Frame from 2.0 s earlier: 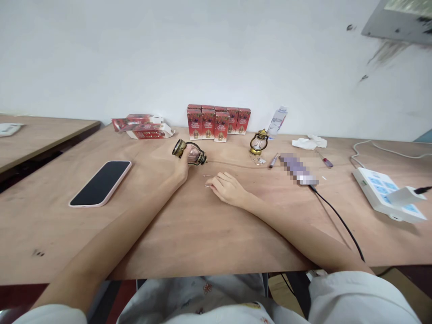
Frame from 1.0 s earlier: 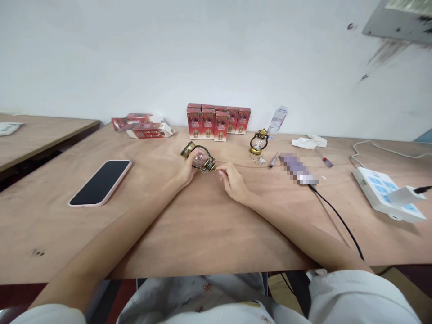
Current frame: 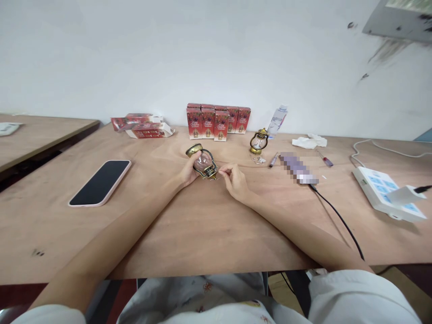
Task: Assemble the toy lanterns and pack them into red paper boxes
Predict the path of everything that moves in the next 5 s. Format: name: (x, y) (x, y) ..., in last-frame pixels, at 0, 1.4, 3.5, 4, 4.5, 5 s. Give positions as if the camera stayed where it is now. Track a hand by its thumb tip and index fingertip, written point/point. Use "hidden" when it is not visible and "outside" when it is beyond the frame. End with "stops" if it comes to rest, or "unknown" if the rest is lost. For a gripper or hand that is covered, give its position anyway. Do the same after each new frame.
black and gold toy lantern: (203, 162) (201, 160) (219, 164) (232, 161) stops
right hand: (222, 172)/(222, 173) (216, 171)/(217, 170) (217, 174)/(224, 155) (225, 164)/(233, 153) (231, 162)/(242, 151) (231, 167)/(238, 153)

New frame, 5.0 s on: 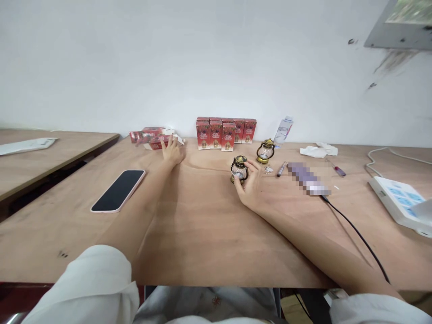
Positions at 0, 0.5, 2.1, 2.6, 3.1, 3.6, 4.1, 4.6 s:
red paper box: (162, 143) (176, 152) (202, 176) (208, 176) (213, 168) (209, 174) stops
left hand: (182, 151)/(182, 143) (185, 170)/(185, 155) unknown
right hand: (238, 176)/(245, 162) (220, 196)/(211, 190) (216, 191)/(219, 177) (218, 197)/(217, 197) (221, 193)/(215, 182) (222, 191)/(215, 187) (223, 190)/(221, 188) (222, 194)/(214, 185)

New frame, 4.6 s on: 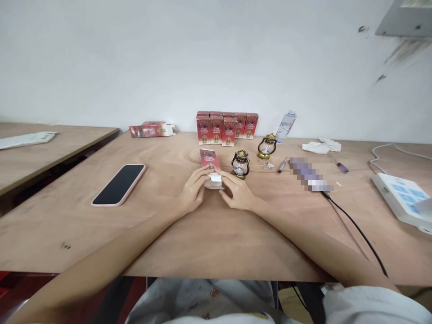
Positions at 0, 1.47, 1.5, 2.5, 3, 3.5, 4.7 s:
red paper box: (211, 167) (204, 172) (204, 172) (198, 175) (199, 174) (201, 175) (191, 183)
left hand: (204, 184)/(215, 180) (217, 191)/(213, 175) (217, 192)/(213, 175) (213, 196)/(207, 185) (210, 194)/(206, 183) (205, 189)/(202, 175) (205, 195)/(208, 186)

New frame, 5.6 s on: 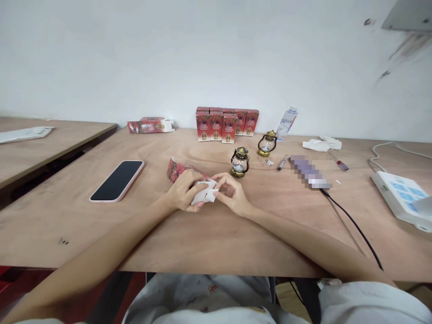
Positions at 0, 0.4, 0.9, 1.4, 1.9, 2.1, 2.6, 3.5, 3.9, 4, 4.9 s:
black and gold toy lantern: (240, 162) (240, 162) (240, 162) (240, 162) (240, 162) (240, 162) (240, 162) (265, 125) (234, 148) (241, 146) (227, 164)
red paper box: (192, 181) (191, 180) (191, 180) (193, 182) (200, 179) (206, 170) (211, 172) (221, 176) (226, 185) (224, 181) (221, 183)
left hand: (203, 204)/(209, 189) (205, 203)/(208, 189) (203, 205)/(207, 192) (205, 208)/(208, 196) (205, 204)/(210, 191) (204, 186)/(200, 163) unknown
right hand: (214, 193)/(218, 193) (212, 192)/(216, 191) (212, 195)/(215, 185) (209, 196)/(211, 183) (211, 195)/(209, 175) (209, 198)/(209, 180) (212, 198)/(211, 182) (278, 122)/(258, 120) (243, 147)/(241, 129) (246, 142)/(253, 123) (220, 172)/(231, 149)

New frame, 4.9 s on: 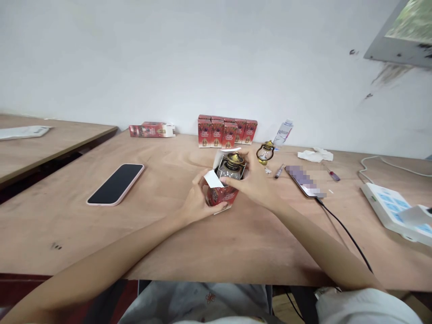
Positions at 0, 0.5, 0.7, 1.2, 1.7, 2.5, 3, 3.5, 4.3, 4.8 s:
black and gold toy lantern: (230, 171) (227, 179) (227, 180) (229, 183) (229, 181) (231, 186) (231, 189) (231, 192) hidden hidden
red paper box: (222, 189) (222, 190) (223, 191) (225, 191) (226, 191) (227, 190) (226, 195) (228, 199) (226, 198) (224, 200)
left hand: (226, 203)/(209, 172) (226, 206)/(204, 169) (226, 207)/(208, 169) (226, 207)/(219, 173) (225, 205)/(218, 171) (224, 206)/(224, 177) (224, 211)/(222, 180) (225, 213)/(224, 181) (226, 214)/(212, 173) (224, 214)/(212, 172)
right hand: (222, 178)/(233, 157) (223, 181)/(232, 177) (225, 185)/(228, 178) (228, 186)/(224, 181) (230, 181)/(220, 174) (246, 171)/(237, 154) (230, 178)/(233, 145) (233, 182)/(214, 173) (222, 212)/(210, 175) (221, 210)/(208, 176)

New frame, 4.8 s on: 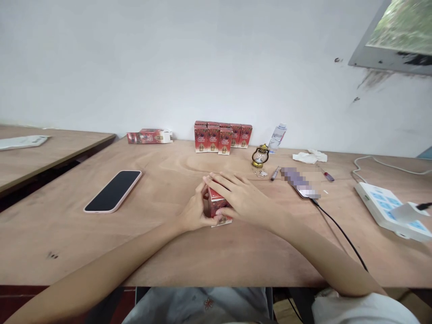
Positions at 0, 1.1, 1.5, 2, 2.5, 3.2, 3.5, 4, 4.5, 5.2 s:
black and gold toy lantern: (261, 157) (261, 157) (261, 157) (257, 157) (228, 152) (214, 201) (213, 200) (207, 189) stops
red paper box: (219, 203) (237, 177) (236, 144) (240, 141) stops
bunch of button batteries and small parts: (263, 174) (263, 174) (263, 174) (263, 174) (263, 174) (239, 190) (230, 197) (215, 207) stops
left hand: (221, 217)/(208, 176) (222, 217)/(224, 192) (221, 219)/(224, 201) (221, 218)/(224, 200) (221, 213)/(221, 188) (214, 209)/(215, 188) (213, 207)/(214, 187) (208, 197)/(208, 179) (208, 197)/(208, 180) (208, 193)/(208, 180)
right hand: (217, 213)/(203, 181) (242, 178)/(228, 154) (242, 145)/(239, 130) (249, 152)/(253, 144) (243, 147)/(242, 152) (249, 171)/(254, 164) (246, 175)/(246, 171) (215, 207)/(211, 200) (217, 204)/(218, 206) (220, 203)/(217, 204)

